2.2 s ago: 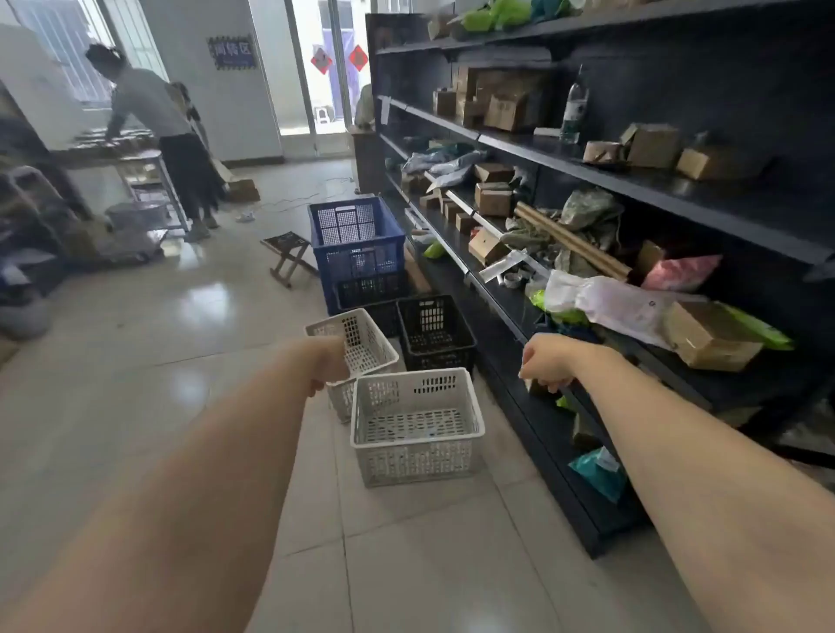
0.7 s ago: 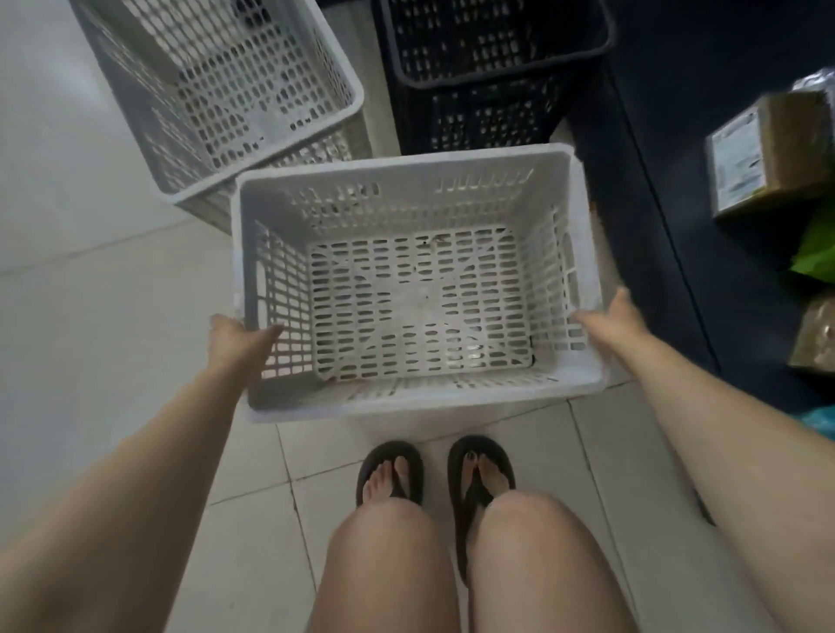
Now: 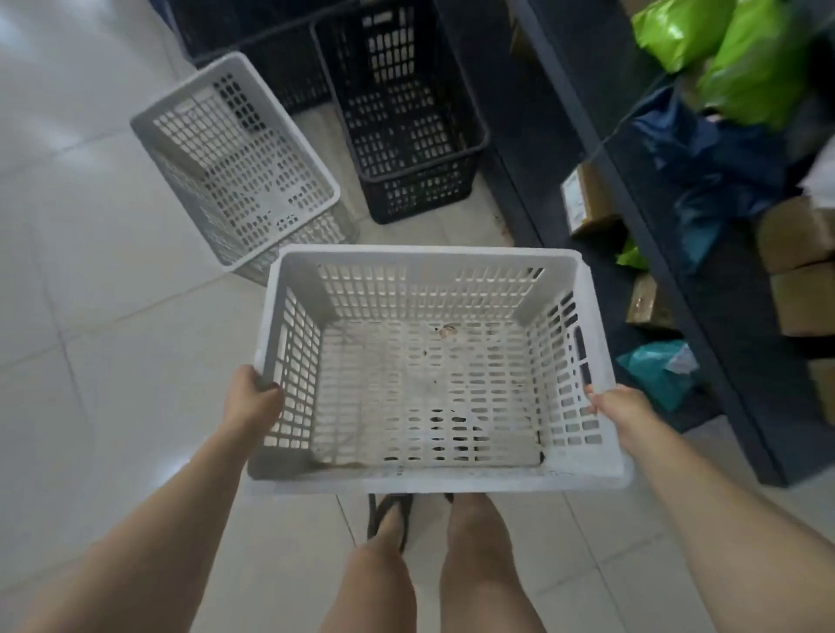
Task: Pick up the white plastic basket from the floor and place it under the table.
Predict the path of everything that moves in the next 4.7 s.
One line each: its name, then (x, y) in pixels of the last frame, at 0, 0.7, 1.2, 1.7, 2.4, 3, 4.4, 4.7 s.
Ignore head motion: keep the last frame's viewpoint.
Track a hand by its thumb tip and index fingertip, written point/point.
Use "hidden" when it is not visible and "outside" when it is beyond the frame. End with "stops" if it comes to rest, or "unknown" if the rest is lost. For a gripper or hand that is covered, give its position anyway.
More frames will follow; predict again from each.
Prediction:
white plastic basket: (433, 376) outside outside outside outside outside outside outside
left hand: (271, 392)/(267, 387) (536, 536)/(516, 510) outside outside (813, 515)/(833, 485) outside/(821, 554) outside outside
right hand: (588, 404)/(584, 395) outside outside outside outside outside outside outside

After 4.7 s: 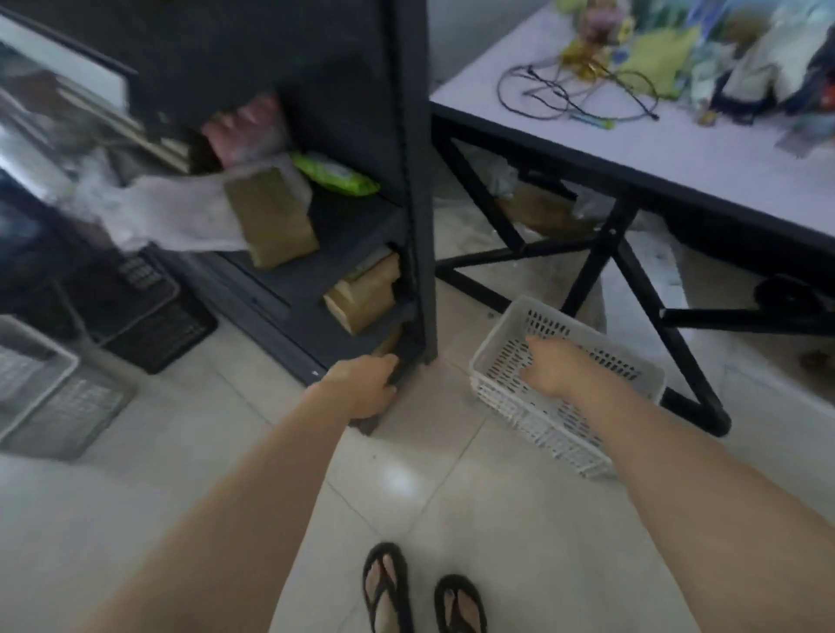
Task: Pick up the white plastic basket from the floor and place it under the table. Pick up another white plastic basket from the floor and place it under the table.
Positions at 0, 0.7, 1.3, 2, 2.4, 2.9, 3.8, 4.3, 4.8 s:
white plastic basket: (50, 392) (50, 392) (50, 392) (50, 392) (50, 392) (50, 392) (57, 395) outside outside
left hand: (392, 383)/(393, 351) outside outside outside outside outside outside outside outside
right hand: (522, 370)/(528, 347) outside outside outside outside outside (58, 415)/(55, 421) outside outside

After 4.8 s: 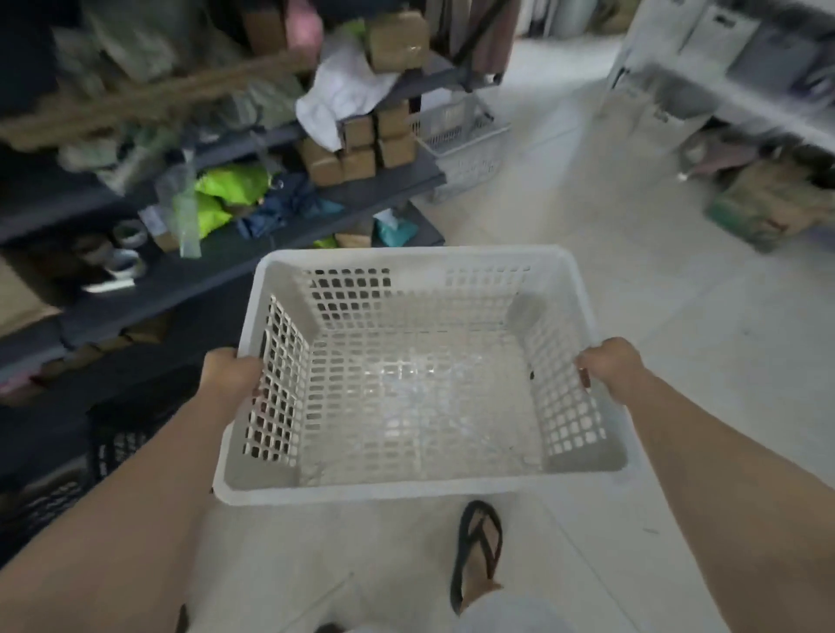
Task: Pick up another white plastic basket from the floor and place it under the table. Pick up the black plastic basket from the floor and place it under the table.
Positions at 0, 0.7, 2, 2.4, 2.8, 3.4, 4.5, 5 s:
white plastic basket: (420, 378) (618, 176) (550, 17) (505, 8) (470, 39) (457, 66) outside hidden
left hand: (253, 373)/(253, 372) (509, 129)/(502, 129) (491, 18)/(490, 17) (453, 24)/(444, 27) (423, 62)/(420, 64) (416, 78)/(406, 86) (533, 50)/(529, 62) (658, 84)/(653, 83)
right hand: (587, 371)/(589, 377) (768, 165)/(765, 175) (608, 2)/(607, 10) outside (509, 27)/(513, 28) (494, 57)/(499, 61) (491, 17)/(483, 28) (553, 47)/(539, 60)

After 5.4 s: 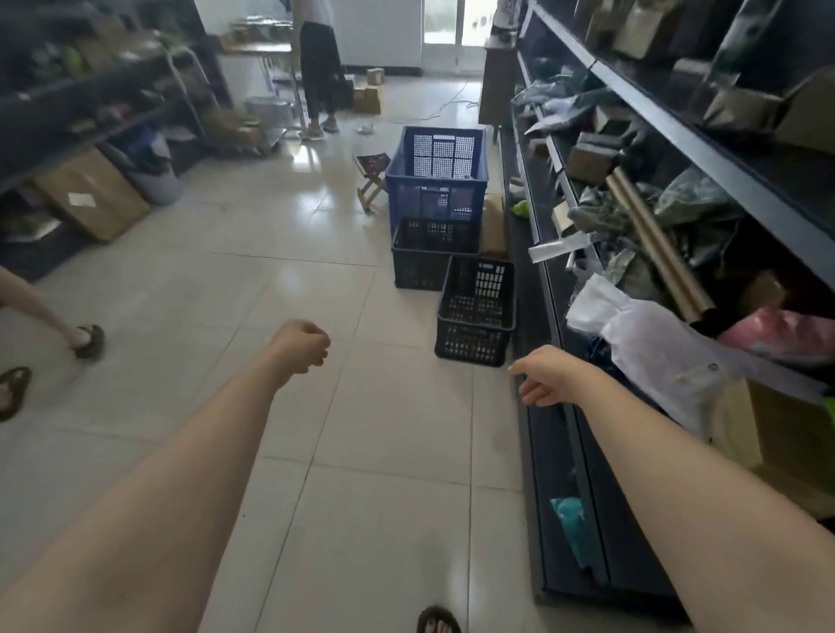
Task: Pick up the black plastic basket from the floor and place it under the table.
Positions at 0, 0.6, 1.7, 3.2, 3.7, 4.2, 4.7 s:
black plastic basket: (475, 311) (475, 311) (475, 311) (464, 267) (426, 282) (353, 379) (387, 602)
left hand: (323, 340)/(329, 343) (329, 215)/(329, 221) (496, 180)/(494, 186) (502, 222)/(496, 224) (506, 238)/(498, 237) (490, 328)/(478, 316) (614, 548)/(591, 518)
right hand: (508, 368)/(515, 373) (448, 224)/(457, 232) (529, 219)/(528, 223) (454, 294)/(449, 292) (353, 300)/(350, 293) (194, 397)/(197, 389) outside

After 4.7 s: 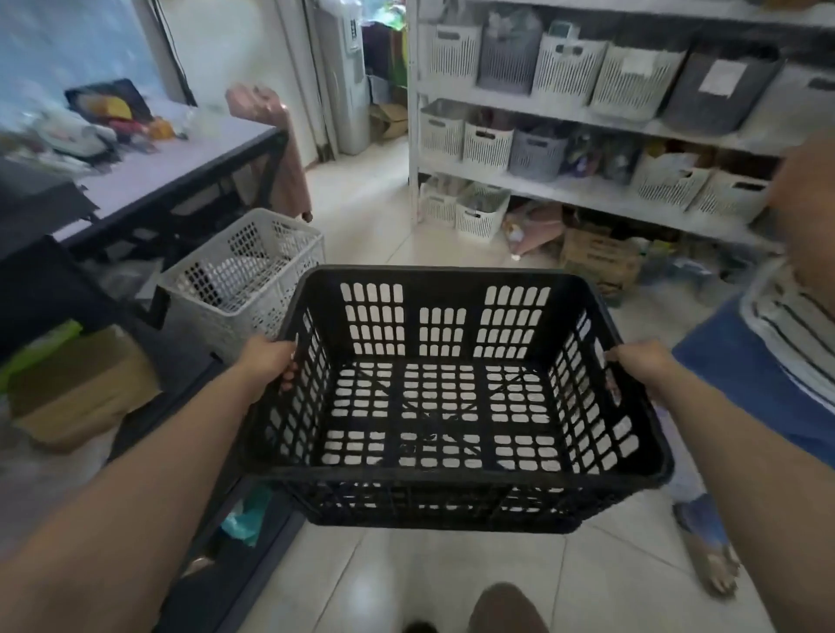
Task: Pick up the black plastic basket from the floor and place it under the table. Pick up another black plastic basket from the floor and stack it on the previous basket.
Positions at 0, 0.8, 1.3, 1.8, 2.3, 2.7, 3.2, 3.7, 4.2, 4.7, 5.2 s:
black plastic basket: (450, 398) (318, 202) (229, 189) (231, 215) (230, 219) (235, 223) (228, 218) (226, 211) stops
left hand: (290, 350)/(291, 362) (201, 206)/(207, 211) (129, 211)/(135, 209) (147, 242)/(146, 247) (139, 238)/(139, 241) (143, 245)/(142, 248) (138, 227)/(117, 243) (185, 221)/(174, 232) (309, 310)/(299, 334) (705, 550)/(738, 610) outside
right hand: (613, 361)/(614, 368) (383, 144)/(386, 143) (275, 134)/(279, 135) (261, 162)/(266, 162) (264, 168)/(269, 165) (265, 168)/(271, 167) (260, 160)/(265, 155) (246, 160)/(229, 153) (234, 232)/(213, 242) (345, 400)/(324, 434) outside

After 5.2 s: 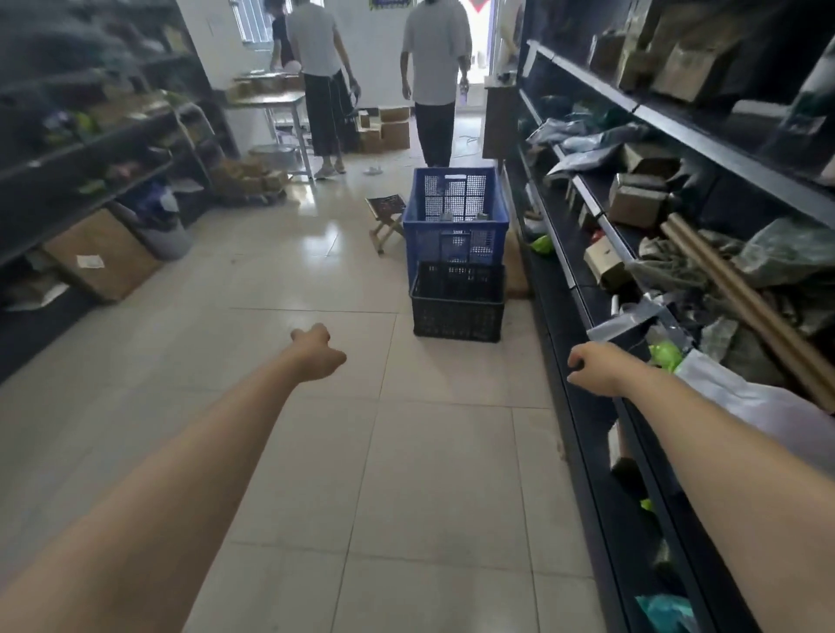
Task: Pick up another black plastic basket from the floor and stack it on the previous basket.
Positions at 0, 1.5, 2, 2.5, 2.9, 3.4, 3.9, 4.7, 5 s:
black plastic basket: (458, 301) (458, 301) (458, 301) (471, 267) (492, 242) (517, 270) (505, 445) outside outside
left hand: (339, 352)/(321, 338) (427, 248)/(423, 251) (419, 289)/(413, 289) (425, 241)/(424, 243) (443, 210)/(439, 213) (490, 209)/(480, 209) (535, 336)/(523, 329) outside outside
right hand: (572, 376)/(571, 369) (508, 250)/(509, 252) (500, 291)/(501, 296) (524, 257)/(523, 258) (553, 232)/(550, 230) (562, 288)/(552, 291) (482, 566)/(461, 551) outside unknown

